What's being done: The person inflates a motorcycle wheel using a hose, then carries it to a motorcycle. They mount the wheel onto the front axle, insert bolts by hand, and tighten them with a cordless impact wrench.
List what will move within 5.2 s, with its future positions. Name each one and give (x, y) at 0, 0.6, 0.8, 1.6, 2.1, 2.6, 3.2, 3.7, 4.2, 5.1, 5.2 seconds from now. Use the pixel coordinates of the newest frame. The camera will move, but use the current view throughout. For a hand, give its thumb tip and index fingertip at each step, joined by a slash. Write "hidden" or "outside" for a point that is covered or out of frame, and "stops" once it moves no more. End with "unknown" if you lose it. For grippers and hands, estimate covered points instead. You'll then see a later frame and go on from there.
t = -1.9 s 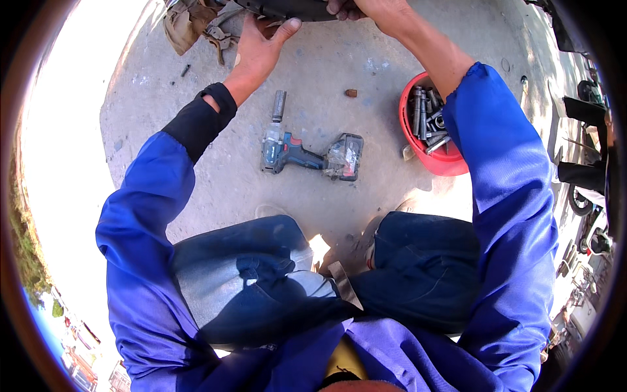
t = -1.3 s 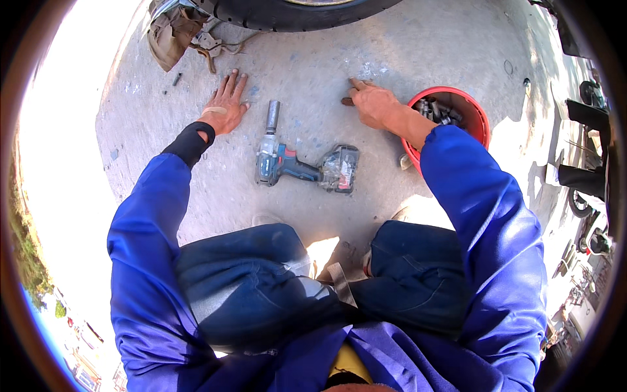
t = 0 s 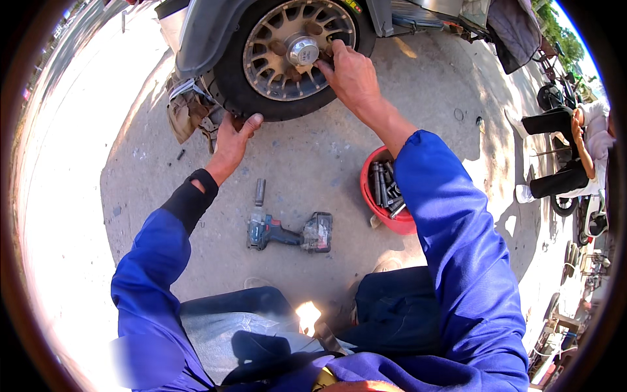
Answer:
left hand: (259, 116)/(247, 111) (259, 114)/(251, 112) (260, 112)/(254, 113) (258, 114)/(253, 114) (258, 113)/(252, 112) (255, 111)/(241, 103) (243, 112)/(217, 100) (254, 146)/(241, 126) (226, 199)/(221, 165) (266, 204)/(255, 194) (265, 204)/(255, 196)
right hand: (320, 63)/(335, 55) (323, 64)/(336, 60) (321, 61)/(338, 62) (325, 54)/(322, 71) (328, 50)/(321, 72) (327, 50)/(324, 71) (321, 52)/(315, 72) (324, 51)/(314, 66) (291, 155)/(285, 134) (291, 247)/(274, 215) (291, 249)/(273, 217)

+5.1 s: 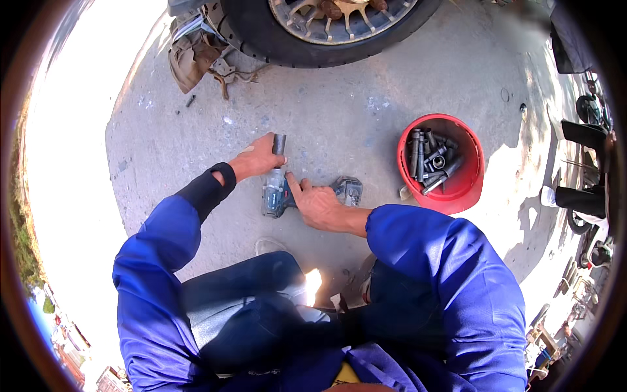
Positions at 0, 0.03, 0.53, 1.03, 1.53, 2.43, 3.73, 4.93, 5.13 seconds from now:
cordless impact wrench: (294, 198) (294, 197) (378, 150) (464, 84) (449, 70) (446, 51) (392, 107) (349, 74) (353, 75)
spoked wheel with black tire: (331, 16) (331, 16) (331, 16) (331, 16) (331, 16) outside outside stops
long steel socket: (279, 146) (278, 145) (321, 45) outside outside outside (344, 22) hidden hidden
left hand: (285, 158)/(273, 145) (284, 158)/(273, 148) (349, 53)/(341, 68) outside/(418, 5) (325, 82)/(325, 98) (301, 51)/(288, 55) (325, 15)/(346, 49) (296, 11)/(320, 18) (298, 13)/(320, 16)
right hand: (308, 209)/(293, 172) (309, 211)/(292, 174) (373, 161)/(382, 92) (425, 91)/(437, 61) (416, 55)/(417, 43) (404, 48)/(412, 23) (350, 104)/(358, 103) (337, 93)/(351, 64) (344, 96)/(355, 66)

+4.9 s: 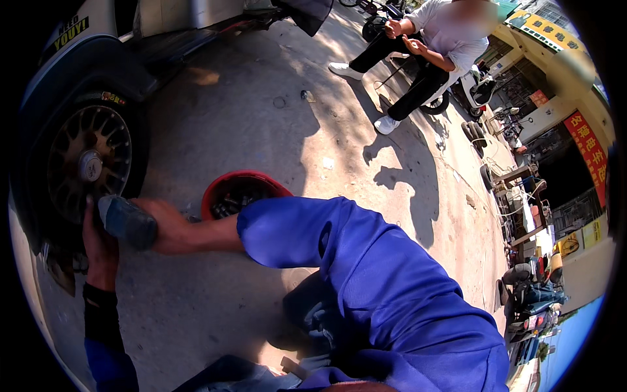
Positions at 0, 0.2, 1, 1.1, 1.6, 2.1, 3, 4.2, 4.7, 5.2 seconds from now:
cordless impact wrench: (129, 221) (132, 220) (155, 210) (163, 212) (142, 194) (137, 195) (178, 206) (176, 187) (172, 191) (170, 178)
long steel socket: hidden hidden (101, 191) (106, 189) (83, 171) (76, 172) (95, 165) (118, 159) (117, 159) (118, 152)
left hand: (86, 198)/(102, 188) (88, 198)/(103, 186) (100, 187)/(119, 186) (105, 188)/(126, 190) (78, 169)/(103, 165) (83, 190)/(108, 199) (88, 164)/(107, 154) (127, 153)/(141, 158) (117, 235)/(126, 245) (114, 225)/(102, 221)
right hand: (133, 240)/(127, 214) (136, 239)/(129, 213) (152, 234)/(145, 215) (160, 233)/(150, 212) (135, 223)/(126, 195) (117, 222)/(119, 203) (164, 234)/(160, 216) (156, 209)/(158, 199) (150, 201)/(156, 196) (150, 199)/(154, 192)

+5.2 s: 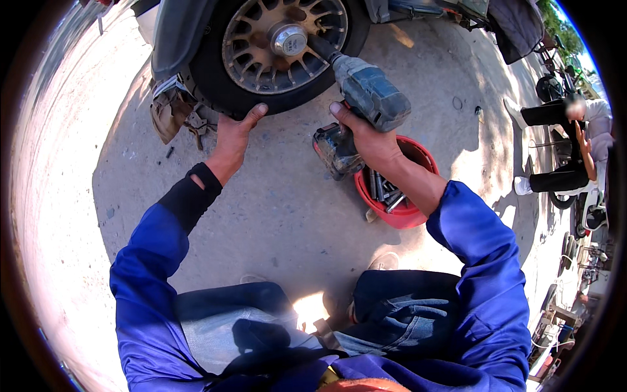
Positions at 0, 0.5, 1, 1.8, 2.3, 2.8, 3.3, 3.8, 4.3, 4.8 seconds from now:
cordless impact wrench: (364, 106) (363, 96) (360, 96) (350, 114) (352, 128) (353, 122) (328, 117) (322, 130) (338, 118) (336, 122)
long steel socket: (322, 48) (322, 45) (318, 46) (309, 61) (304, 65) (308, 64) (276, 61) (270, 62) (274, 71) (279, 68)
left hand: (265, 108)/(247, 98) (265, 107)/(252, 98) (267, 112)/(264, 119) (311, 55)/(323, 66) (311, 62)/(321, 76) (322, 65)/(331, 78) (279, 58)/(303, 72) (262, 91)/(270, 108) (280, 94)/(293, 106) (269, 73)/(292, 86)
right hand: (332, 109)/(338, 107) (333, 100)/(340, 97) (332, 106)/(337, 87) (320, 124)/(326, 108) (323, 140)/(329, 124) (324, 138)/(330, 118) (310, 138)/(316, 116) (284, 127)/(293, 122) (345, 120)/(324, 81) (304, 135)/(309, 127)

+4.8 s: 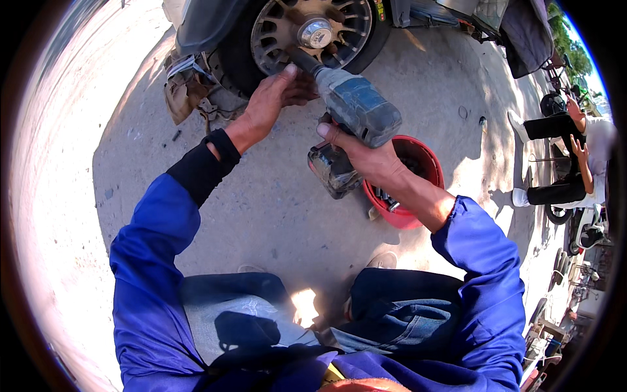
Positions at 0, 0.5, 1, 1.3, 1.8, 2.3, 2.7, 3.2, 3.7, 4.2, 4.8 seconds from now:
cordless impact wrench: (353, 118) (347, 115) (343, 111) (338, 106) (334, 102) (358, 131) (387, 94) (373, 96) (363, 61) (368, 63) (369, 64)
spoked wheel with black tire: (310, 33) (310, 33) (310, 33) (310, 33) (310, 33) (310, 33) (310, 33) (310, 33) (295, 31) (297, 34) (300, 30)
long steel socket: (303, 60) (304, 57) (299, 56) (297, 57) (298, 52) (322, 79) (347, 29) (346, 27) hidden hidden hidden
left hand: (292, 64)/(311, 79) (297, 62)/(315, 73) (290, 56)/(313, 67) (288, 55)/(311, 66) (292, 47)/(311, 58) (322, 68)/(337, 83) (362, 25)/(368, 47) (264, 110)/(275, 99) (281, 117)/(294, 105) (273, 119)/(287, 110) (271, 116)/(285, 99)
right hand: (322, 127)/(327, 120) (313, 121)/(320, 112) (315, 122)/(322, 110) (315, 117)/(321, 106) (317, 116)/(326, 95) (334, 144)/(341, 126) (356, 99)/(363, 85) (354, 70)/(351, 69) (338, 67)/(349, 54) (345, 70)/(353, 63) (354, 79)/(363, 62)

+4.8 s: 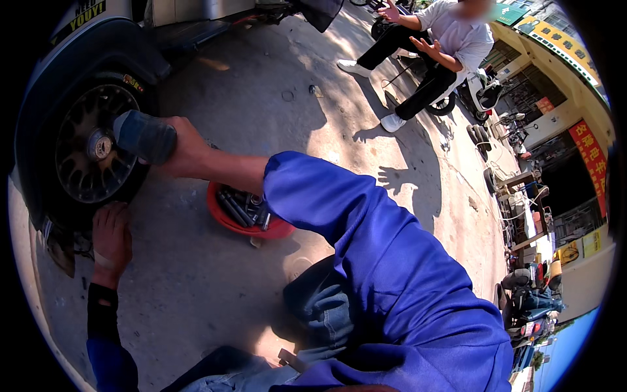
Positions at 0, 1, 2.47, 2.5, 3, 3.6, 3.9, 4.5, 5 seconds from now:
cordless impact wrench: (147, 138) (173, 167) (142, 180) (142, 179) (128, 185) (124, 190) (115, 200) (191, 159) (177, 171)
long steel socket: hidden (108, 146) (89, 166) (89, 165) hidden hidden hidden (134, 128) (126, 132)
left hand: (122, 227)/(122, 206) (109, 147)/(131, 138) (132, 225)/(132, 209) (131, 225)/(132, 209) (124, 229)/(125, 214) (82, 172)/(100, 162) (81, 167)/(99, 160) (143, 134)/(159, 137) (129, 201)/(123, 182)
right hand: (143, 160)/(143, 140) (166, 193)/(158, 174) (141, 204)/(131, 180) (141, 204)/(130, 181) (131, 206)/(127, 176) (131, 213)/(122, 182) (123, 214)/(115, 181) (171, 183)/(173, 170) (152, 170)/(158, 164)

